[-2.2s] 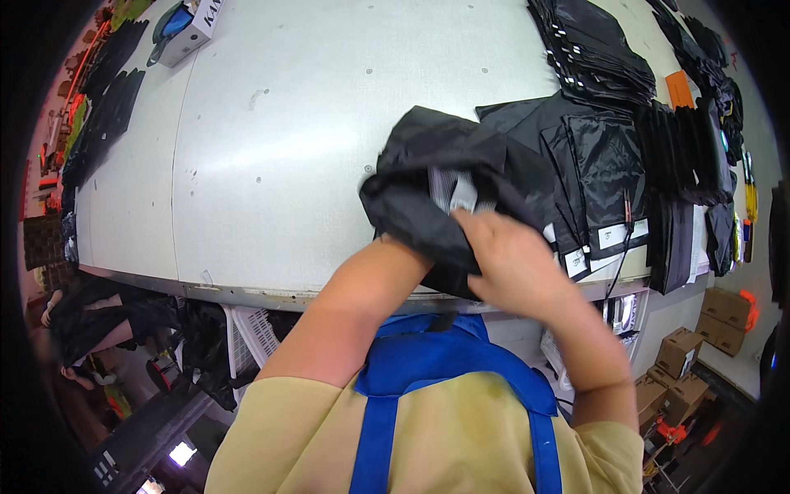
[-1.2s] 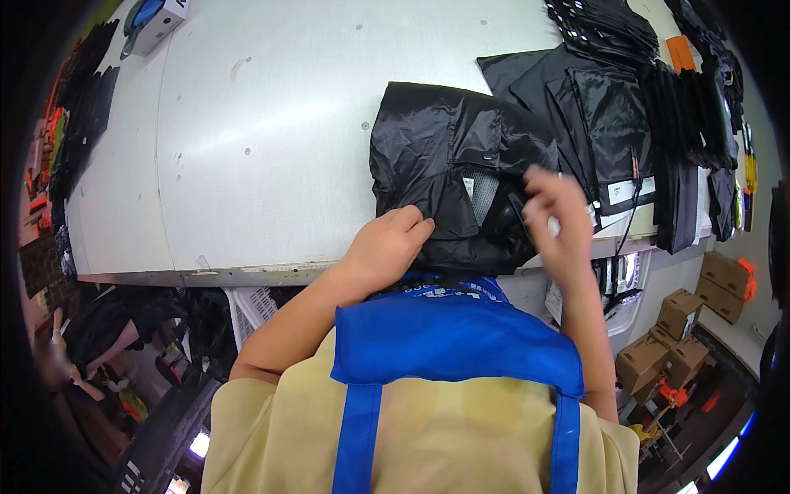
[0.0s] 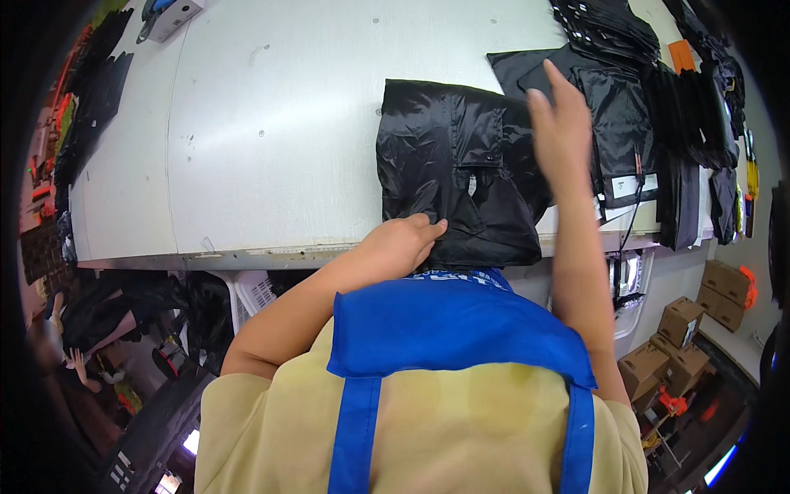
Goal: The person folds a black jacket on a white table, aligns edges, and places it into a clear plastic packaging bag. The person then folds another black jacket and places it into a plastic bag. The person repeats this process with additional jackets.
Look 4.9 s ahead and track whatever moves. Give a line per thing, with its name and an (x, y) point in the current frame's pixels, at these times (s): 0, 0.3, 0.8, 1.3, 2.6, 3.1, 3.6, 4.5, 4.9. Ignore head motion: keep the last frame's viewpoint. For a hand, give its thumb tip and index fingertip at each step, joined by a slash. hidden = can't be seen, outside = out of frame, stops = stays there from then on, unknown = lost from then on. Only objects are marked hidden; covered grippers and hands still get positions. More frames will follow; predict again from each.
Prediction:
black jacket: (457, 173) (446, 172) (453, 179) (463, 165) (616, 213) (516, 182) (466, 228) (491, 197) (498, 185)
black and clear plastic packaging bag: (518, 74) (518, 74) (518, 74) (518, 74) (498, 116) (390, 142) (376, 151) (414, 117) (462, 83)
left hand: (430, 247)/(446, 225) (393, 121)/(367, 99) (411, 173)/(396, 165) (476, 213)/(469, 208) (471, 136)/(462, 129) (417, 210)/(426, 190) (402, 210)/(412, 193) (428, 213)/(427, 207) (443, 186)/(428, 161)
right hand: (519, 98)/(538, 71) (453, 161)/(473, 128) (498, 175)/(515, 168) (510, 158)/(509, 134) (626, 239)/(619, 211) (531, 222)/(540, 163) (510, 230)/(476, 182) (500, 213)/(514, 161) (510, 207)/(528, 151)

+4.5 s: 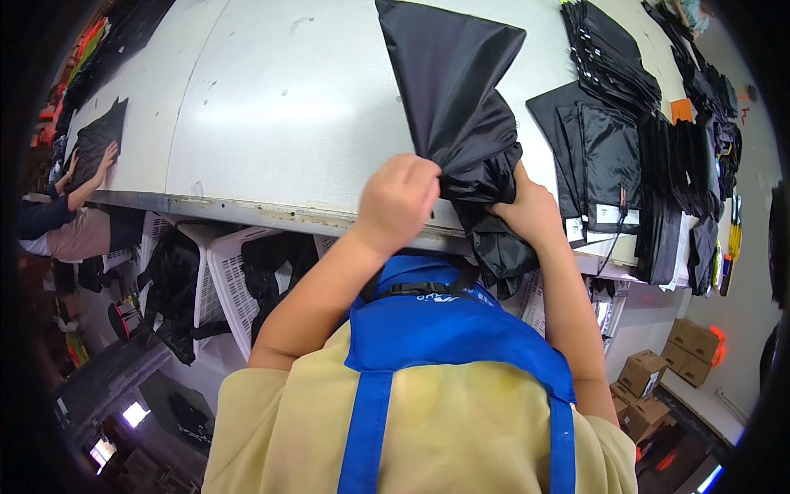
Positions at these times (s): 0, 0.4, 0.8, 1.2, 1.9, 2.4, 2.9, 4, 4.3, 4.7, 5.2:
black jacket: (488, 191) (496, 180) (519, 176) (518, 168) (534, 223) (543, 210) (534, 193) (484, 208) (465, 217) (479, 215) (473, 219)
black and clear plastic packaging bag: (447, 80) (486, 73) (509, 76) (498, 62) (571, 108) (574, 110) (566, 103) (496, 120) (477, 132) (473, 128) (462, 134)
left hand: (433, 180)/(434, 172) (448, 166)/(440, 140) (480, 193)/(486, 182) (499, 136)/(494, 114) (461, 187)/(468, 131) (463, 164)/(484, 119) (476, 172)/(474, 149) (449, 175)/(475, 188) (453, 200)/(449, 170) (463, 216)/(438, 167) (447, 224)/(439, 176)
right hand: (494, 206)/(513, 164) (505, 200)/(528, 155) (511, 195)/(534, 161) (514, 194)/(556, 149) (540, 183)/(544, 167) (559, 176)/(559, 156) (569, 146)/(562, 134) (498, 149)/(510, 130) (482, 174)/(485, 146) (493, 157)/(485, 137) (474, 156)/(473, 130)

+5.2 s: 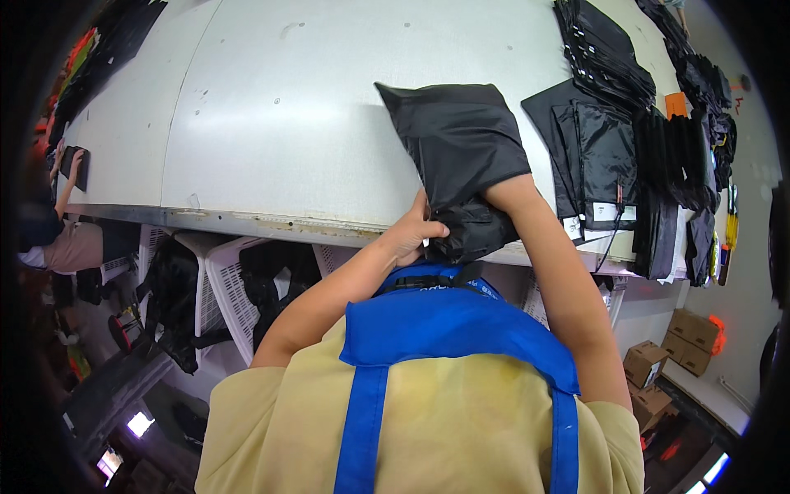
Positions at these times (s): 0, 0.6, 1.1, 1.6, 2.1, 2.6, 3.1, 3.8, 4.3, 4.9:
black jacket: (472, 225) hidden hidden hidden hidden hidden (462, 231) (458, 234) (454, 245) (425, 179)
black and clear plastic packaging bag: (459, 142) (456, 137) (440, 132) (427, 125) (420, 131) (413, 129) (447, 135) (453, 153) (474, 160) (483, 198)
left hand: (447, 232)/(436, 182) (435, 198)/(437, 190) (435, 220)/(421, 172) (422, 212)/(392, 174) (405, 217)/(398, 167) (416, 197)/(424, 189) (444, 214)/(456, 200) (429, 226)/(410, 177) (422, 243)/(404, 190) (420, 157)/(399, 155)

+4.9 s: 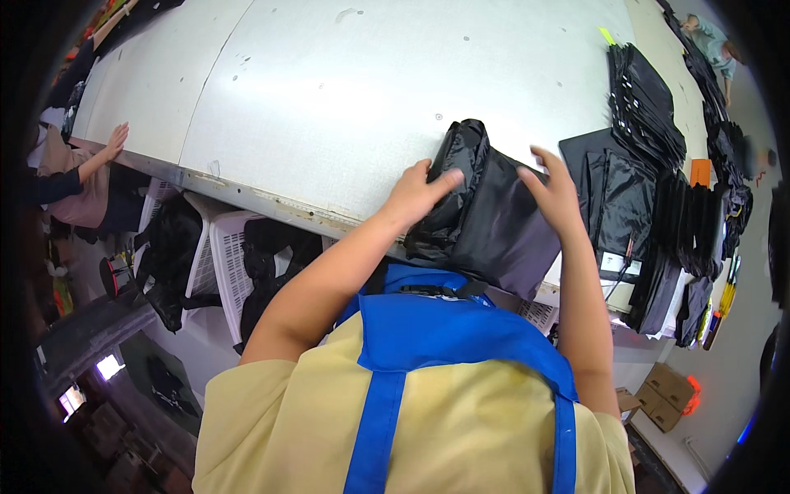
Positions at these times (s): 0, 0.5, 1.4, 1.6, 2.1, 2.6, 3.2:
black jacket: (454, 198) (476, 193) (491, 220) (493, 224) (491, 221) (486, 219) (479, 220)
black and clear plastic packaging bag: (506, 228) (515, 241) (533, 257) stops
left hand: (456, 175)/(433, 166) (477, 215)/(454, 181) (479, 212)/(479, 211) (469, 219)/(465, 217) (471, 175)/(465, 164) (469, 162)/(463, 159) (436, 195)/(436, 185)
right hand: (517, 173)/(527, 152) (500, 176)/(498, 148) (520, 199)/(515, 170) (519, 188)/(511, 168) (515, 181)/(516, 159) (497, 173)/(500, 158) (481, 177)/(495, 147)

